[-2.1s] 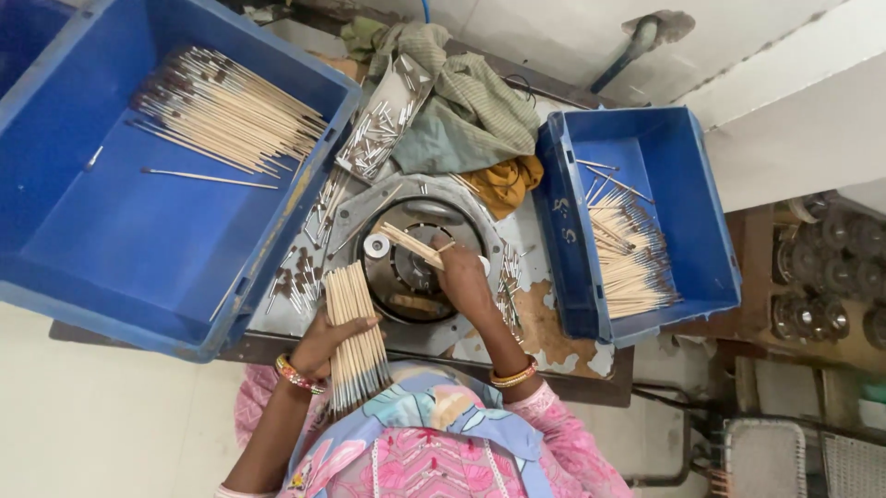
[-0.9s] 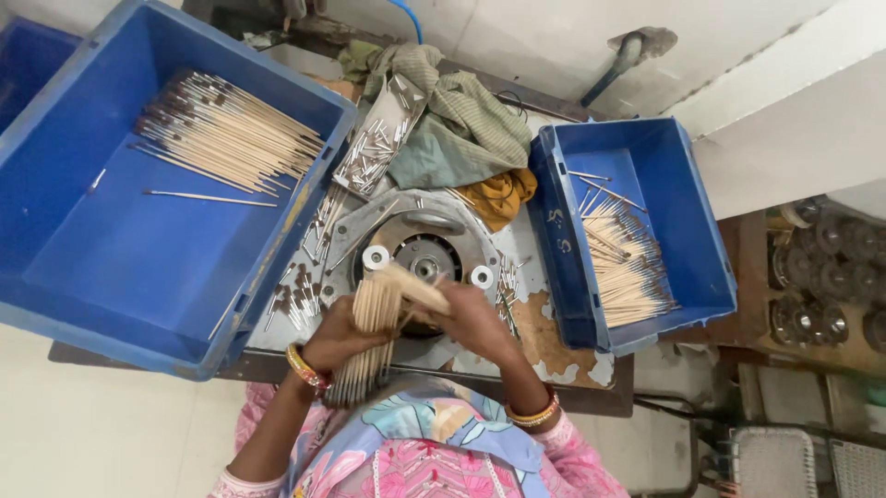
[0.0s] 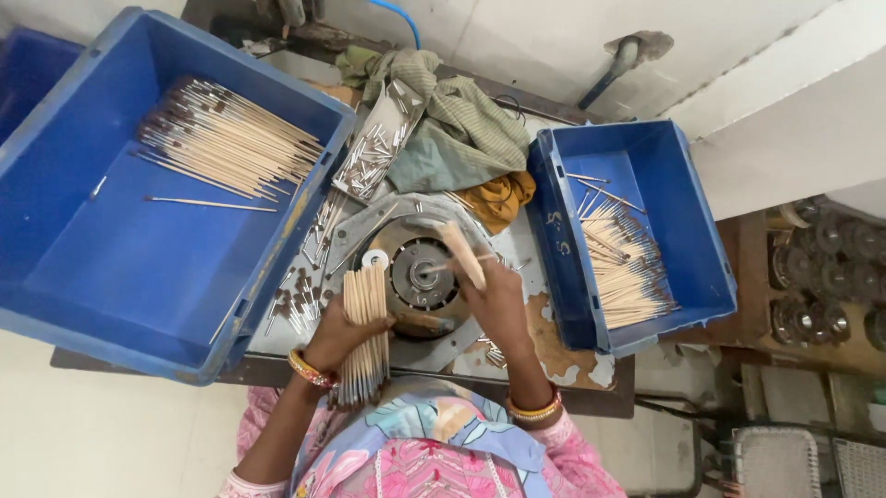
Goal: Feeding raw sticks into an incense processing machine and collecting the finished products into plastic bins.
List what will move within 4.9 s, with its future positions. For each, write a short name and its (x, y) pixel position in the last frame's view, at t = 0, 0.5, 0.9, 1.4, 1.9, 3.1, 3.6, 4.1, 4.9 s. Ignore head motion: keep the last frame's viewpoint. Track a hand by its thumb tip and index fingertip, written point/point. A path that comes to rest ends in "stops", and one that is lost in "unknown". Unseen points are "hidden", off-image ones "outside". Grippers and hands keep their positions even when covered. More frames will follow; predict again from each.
large bunch of wooden-handled brushes: (364, 333) (361, 344) (366, 342) (364, 341) (355, 350) (368, 341) (355, 343) (360, 344) (364, 343)
small bunch of wooden-handled brushes: (467, 260) (433, 272) (428, 260) (405, 296) (424, 267) (412, 292) (425, 264) (444, 287) (432, 296)
left hand: (391, 330)/(386, 308) (384, 331)/(378, 307) (385, 321)/(381, 310) (387, 332)/(383, 312) (369, 329)/(366, 320) (388, 333)/(385, 310) (375, 336)/(367, 319) (389, 328)/(384, 308) (388, 332)/(387, 313)
right hand: (445, 288)/(447, 275) (431, 281)/(431, 261) (452, 274)/(452, 263) (416, 305)/(411, 288) (444, 279)/(439, 259) (420, 304)/(418, 285) (444, 281)/(443, 256) (430, 306)/(436, 295) (425, 316)/(429, 303)

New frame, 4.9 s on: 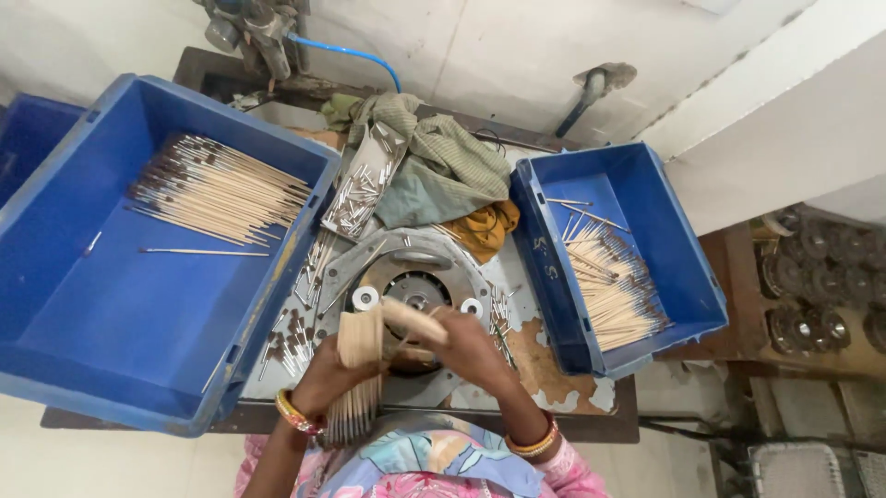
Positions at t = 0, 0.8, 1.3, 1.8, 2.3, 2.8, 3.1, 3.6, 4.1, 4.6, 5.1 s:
large bunch of wooden-handled brushes: (357, 373) (361, 371) (343, 386) (352, 367) (355, 380) (349, 378) (359, 373) (349, 381) (357, 376) (346, 385) (353, 373)
small bunch of wooden-handled brushes: (422, 324) (411, 333) (412, 294) (420, 288) (406, 323) (416, 293) (411, 313) (414, 296) (411, 337) (415, 294) (418, 291)
left hand: (381, 361)/(379, 342) (384, 367)/(382, 346) (357, 370)/(356, 355) (372, 353)/(367, 338) (375, 368)/(373, 346) (359, 360)/(359, 349) (377, 366)/(371, 343) (362, 358)/(360, 350) (381, 368)/(380, 343) (360, 369)/(358, 356) (374, 353)/(368, 343)
right hand: (416, 343)/(420, 331) (409, 350)/(416, 338) (428, 307)/(424, 287) (442, 307)/(437, 289) (406, 331)/(411, 314) (438, 307)/(431, 283) (415, 321)/(416, 302) (434, 309)/(429, 287) (408, 353)/(413, 336) (430, 309)/(428, 292) (439, 310)/(438, 291)

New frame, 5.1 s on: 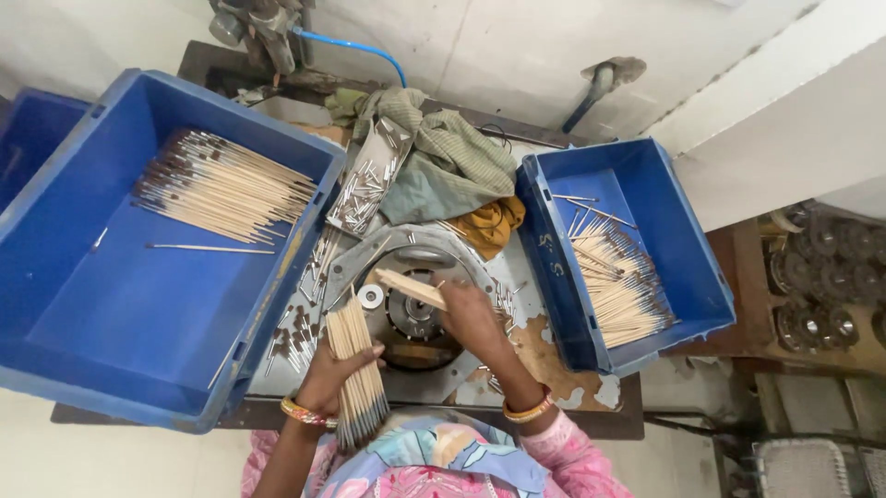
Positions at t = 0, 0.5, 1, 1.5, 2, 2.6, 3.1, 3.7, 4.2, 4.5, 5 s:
large bunch of wooden-handled brushes: (356, 373) (363, 376) (356, 381) (362, 379) (362, 377) (156, 284) (204, 294) stops
small bunch of wooden-handled brushes: (419, 290) (414, 315) (419, 300) (422, 332) (419, 301) (437, 367) (425, 356) (397, 369) (405, 376) stops
left hand: (376, 353)/(370, 343) (379, 367)/(377, 345) (369, 360)/(368, 350) (388, 363)/(386, 343) (376, 365)/(373, 355) (169, 287)/(177, 263) (409, 365)/(417, 318) (411, 387)/(417, 376) (408, 394)/(411, 374) stops
right hand: (440, 309)/(439, 291) (418, 323)/(416, 305) (440, 311)/(434, 288) (413, 353)/(422, 335) (438, 311)/(433, 288) (421, 401)/(422, 392) (443, 365)/(436, 341) (414, 338)/(396, 332) (414, 374)/(408, 369) (413, 377)/(412, 368) (410, 380)/(409, 372)

